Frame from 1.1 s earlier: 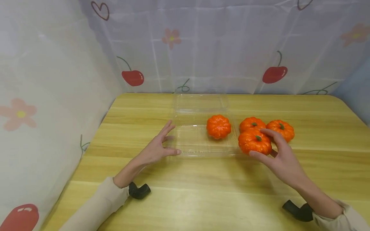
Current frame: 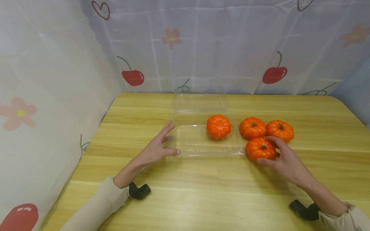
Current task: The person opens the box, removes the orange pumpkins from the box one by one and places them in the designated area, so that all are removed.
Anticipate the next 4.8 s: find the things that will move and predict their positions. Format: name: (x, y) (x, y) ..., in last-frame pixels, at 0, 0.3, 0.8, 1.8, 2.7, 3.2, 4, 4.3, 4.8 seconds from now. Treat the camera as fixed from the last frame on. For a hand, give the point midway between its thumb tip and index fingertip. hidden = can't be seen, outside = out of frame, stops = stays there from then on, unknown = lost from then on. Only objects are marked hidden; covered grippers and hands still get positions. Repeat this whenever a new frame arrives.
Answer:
small orange pumpkin: (219, 127) (219, 127) (219, 127) (212, 129) (200, 134) (200, 137) (205, 135) (206, 133) (209, 132)
right hand: (262, 148) (262, 149) (251, 129) (215, 123) (207, 128) (204, 132) (206, 128) stops

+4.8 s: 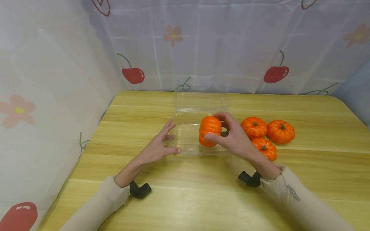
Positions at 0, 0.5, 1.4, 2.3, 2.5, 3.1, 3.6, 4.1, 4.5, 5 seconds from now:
small orange pumpkin: (210, 132) (218, 136) (238, 143) (268, 143) (276, 142) (293, 145) (298, 148) (294, 152) stops
right hand: (210, 126) (217, 130) (236, 138) (266, 139) (272, 138) (291, 141) (296, 143) (293, 148) (288, 150) (288, 151)

